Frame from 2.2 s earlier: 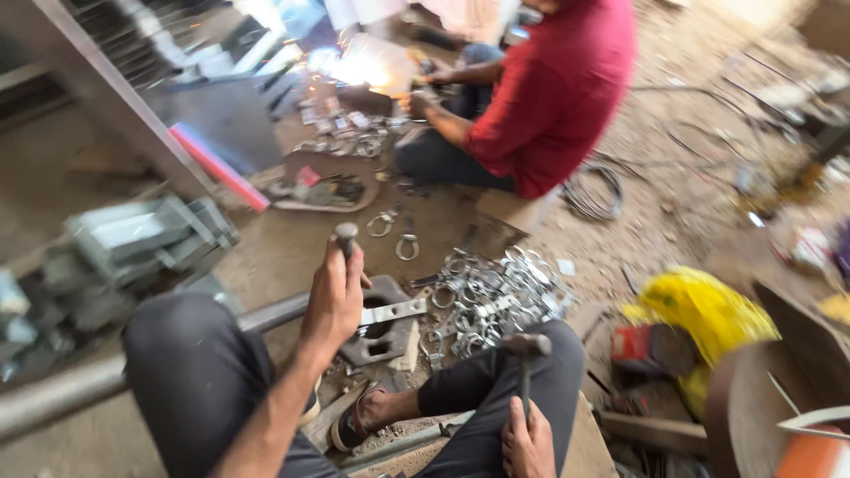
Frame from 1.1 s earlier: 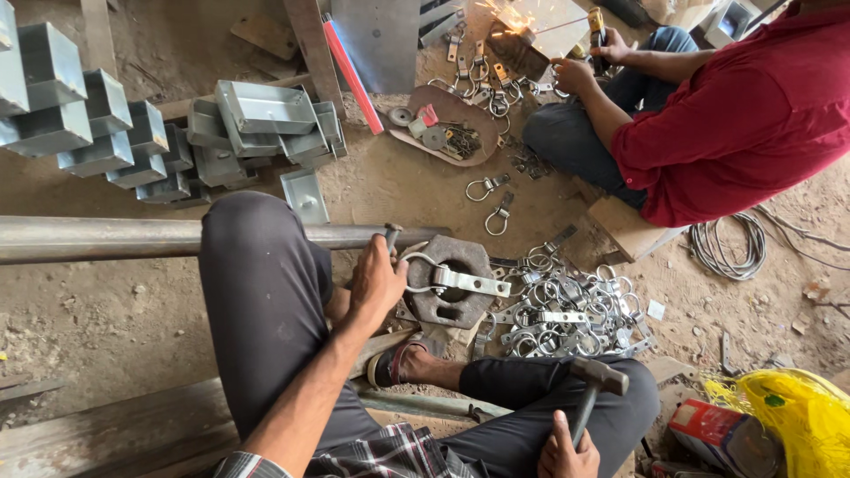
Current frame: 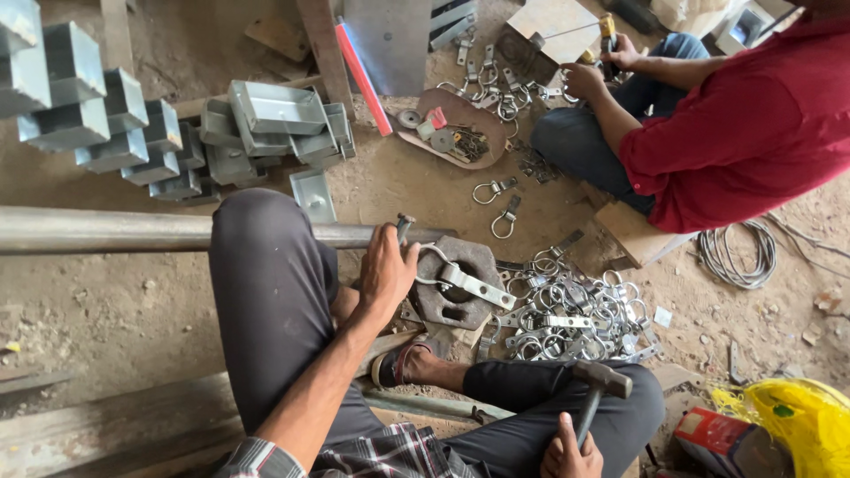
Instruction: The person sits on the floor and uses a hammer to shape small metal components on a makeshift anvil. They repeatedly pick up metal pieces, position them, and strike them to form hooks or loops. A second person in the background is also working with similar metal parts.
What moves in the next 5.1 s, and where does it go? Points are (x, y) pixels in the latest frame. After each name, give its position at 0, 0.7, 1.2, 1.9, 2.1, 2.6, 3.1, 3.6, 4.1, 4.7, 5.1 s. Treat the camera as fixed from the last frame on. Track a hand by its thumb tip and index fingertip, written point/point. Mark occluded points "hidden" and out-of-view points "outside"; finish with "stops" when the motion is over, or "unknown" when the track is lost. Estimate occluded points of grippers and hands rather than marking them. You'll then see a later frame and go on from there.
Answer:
steel punch: (402, 231) (473, 272) (475, 270) (496, 273) (494, 268) (476, 262) (409, 236) (391, 248) (399, 236) (462, 281) (465, 272)
left hand: (416, 246)/(398, 239) (492, 284)/(495, 269) (496, 284)/(496, 271) (512, 285)/(505, 263) (509, 281)/(501, 263) (492, 278)/(491, 268) (413, 245)/(411, 235) (410, 265)/(395, 259) (411, 239)/(400, 246) (485, 296)/(484, 285) (489, 286)/(488, 278)

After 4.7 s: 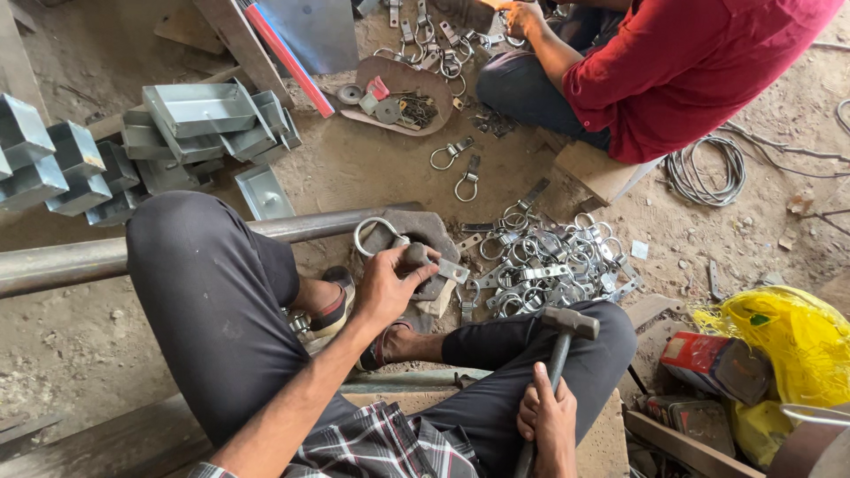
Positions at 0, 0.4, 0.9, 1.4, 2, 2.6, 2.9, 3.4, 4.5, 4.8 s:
small sledge hammer: (558, 358) (561, 358) (558, 359) (561, 360) (554, 363) (558, 370) (564, 368) (570, 370) (575, 363) (576, 363)
steel punch: (412, 258) (413, 248) (421, 243) (429, 242) (448, 256) (445, 231) (439, 231) (434, 236) stops
metal ring with strap: (409, 252) (413, 251) (413, 252) (415, 252) (404, 249) (409, 250) (415, 250) (423, 249) (434, 247) (436, 246)
left hand: (438, 268)/(436, 257) (440, 257)/(438, 249) (448, 251)/(447, 243) (454, 255)/(447, 242) (466, 269)/(458, 244) (461, 253)/(451, 236) (461, 253)/(452, 233) (457, 254)/(453, 242) stops
right hand: (540, 363)/(543, 388) (542, 363)/(544, 389) (539, 363)/(542, 388) (549, 365)/(544, 391) (557, 372)/(530, 388) (572, 373)/(535, 385) (584, 376)/(541, 384) (594, 379)/(547, 383) (603, 376)/(554, 378) (603, 378)/(553, 378)

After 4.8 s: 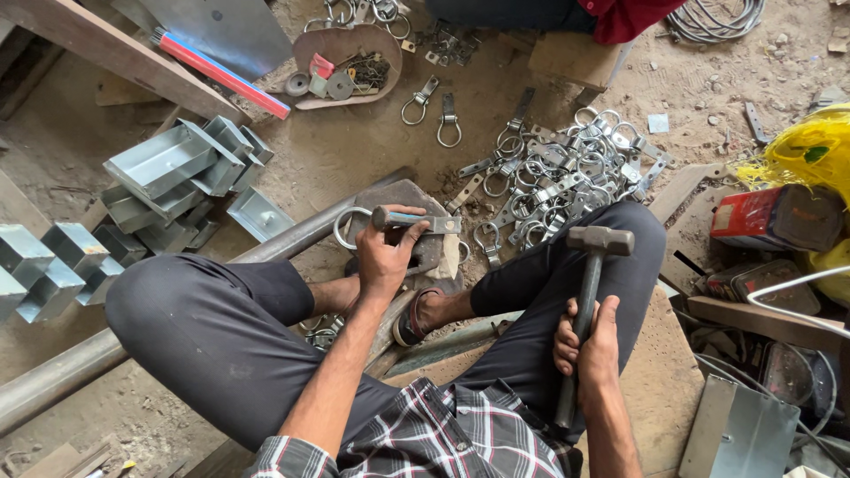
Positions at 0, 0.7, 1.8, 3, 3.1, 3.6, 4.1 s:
small sledge hammer: (588, 289) (586, 291) (586, 292) (575, 291) (564, 291) (512, 266) (516, 247)
steel punch: (393, 219) (391, 215) (399, 216) (413, 224) (414, 224) (428, 227) (430, 226)
metal ring with strap: (397, 227) (395, 227) (395, 228) (373, 230) stops
left hand: (426, 224)/(416, 214) (423, 222)/(414, 214) (429, 224)/(417, 214) (439, 230)/(431, 219) stops
right hand: (620, 298)/(569, 312) (619, 297)/(568, 313) (618, 297)/(570, 313) (593, 299)/(557, 321) (574, 304)/(548, 326) (504, 307)/(502, 317) (518, 288)/(513, 300)

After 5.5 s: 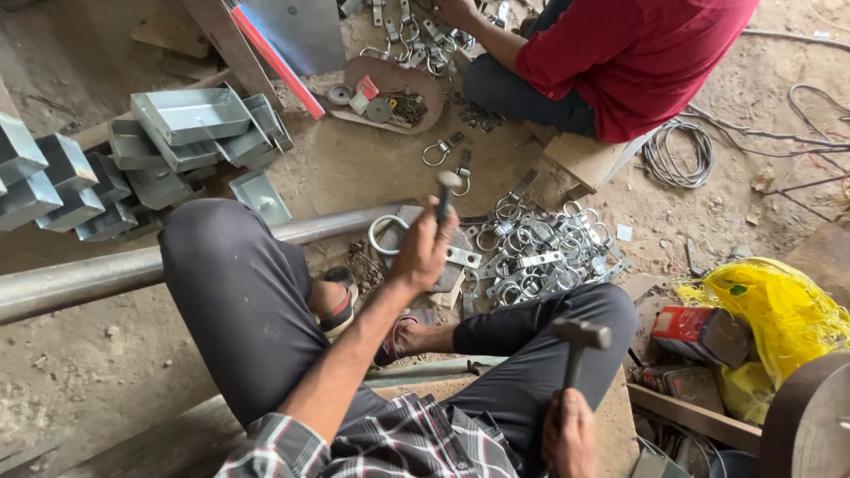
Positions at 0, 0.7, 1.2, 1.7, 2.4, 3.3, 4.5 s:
steel punch: (444, 199) (387, 212) (387, 192) (438, 226) (449, 232) (446, 226) (436, 228)
left hand: (447, 215)/(451, 225) (390, 231)/(372, 228) (392, 202)/(391, 219) (460, 234)/(459, 226) (469, 237)/(466, 227) (465, 238)/(462, 228) (460, 240)/(456, 230)

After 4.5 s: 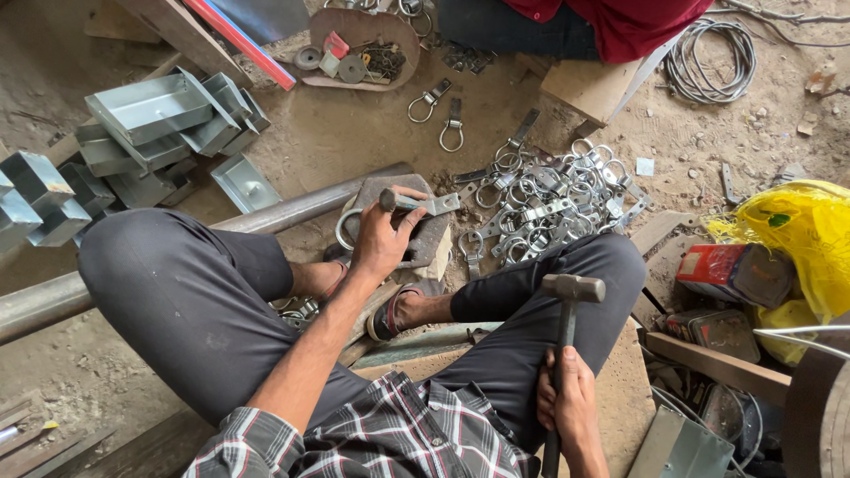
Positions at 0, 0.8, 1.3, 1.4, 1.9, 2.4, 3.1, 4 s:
small sledge hammer: (567, 329) (562, 328) (547, 300) (523, 281) (499, 237) (612, 261) (523, 275) (472, 210)
steel punch: (397, 200) (421, 202) (438, 203) (438, 206) (443, 198) (451, 195) (330, 159) (325, 192)
metal ring with strap: (400, 215) (390, 216) (384, 219) (384, 222) (387, 213) (391, 214) (395, 214) (403, 194)
hexagonal iron anvil block: (401, 220) (401, 220) (401, 220) (401, 220) (401, 220) (401, 220) (401, 220) (402, 202)
left hand: (425, 210)/(420, 200) (440, 211)/(437, 203) (449, 216)/(438, 199) (447, 216)/(437, 199) (452, 210)/(441, 183) (453, 209)/(449, 189) (356, 170)/(361, 178) (372, 193)/(354, 195)
right hand: (570, 347)/(546, 364) (566, 345)/(542, 363) (535, 331)/(524, 344) (517, 312)/(512, 324) (494, 278)/(495, 282) (519, 284)/(520, 299) (495, 289)/(502, 303) (450, 213)/(457, 222)

